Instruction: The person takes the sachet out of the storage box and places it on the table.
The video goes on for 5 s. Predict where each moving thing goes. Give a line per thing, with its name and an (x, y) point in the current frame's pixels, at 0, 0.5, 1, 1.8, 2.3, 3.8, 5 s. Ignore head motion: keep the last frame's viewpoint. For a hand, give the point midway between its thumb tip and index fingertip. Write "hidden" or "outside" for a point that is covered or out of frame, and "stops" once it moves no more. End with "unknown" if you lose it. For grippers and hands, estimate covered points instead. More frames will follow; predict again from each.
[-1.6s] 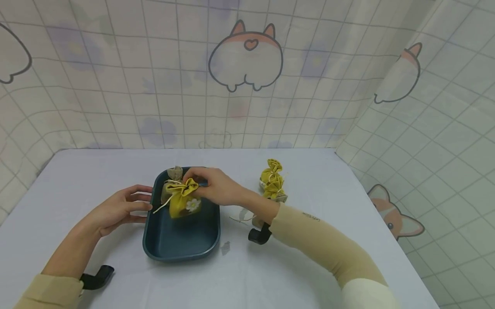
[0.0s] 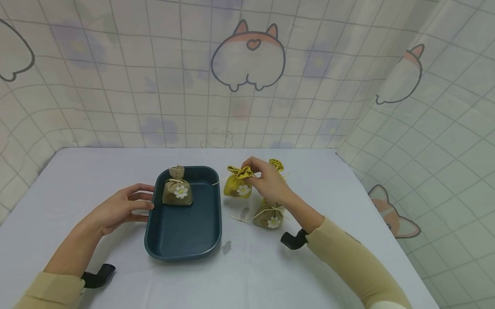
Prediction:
yellow drawstring sachet with daisy: (238, 185) (246, 186) (251, 188) stops
right hand: (241, 174) (246, 175) (253, 177) (250, 171) (237, 163) (182, 178) (179, 180)

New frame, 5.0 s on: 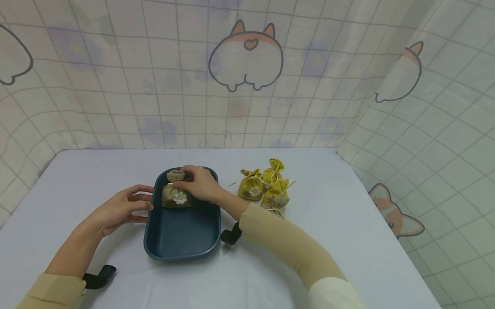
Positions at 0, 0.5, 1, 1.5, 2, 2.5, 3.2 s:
beige burlap sachet with daisy: (176, 193) (180, 188) (183, 186) (197, 185) (219, 186) (236, 192) (245, 201)
right hand: (178, 181) (181, 176) (185, 175) (200, 173) (222, 173) (237, 181) (245, 188)

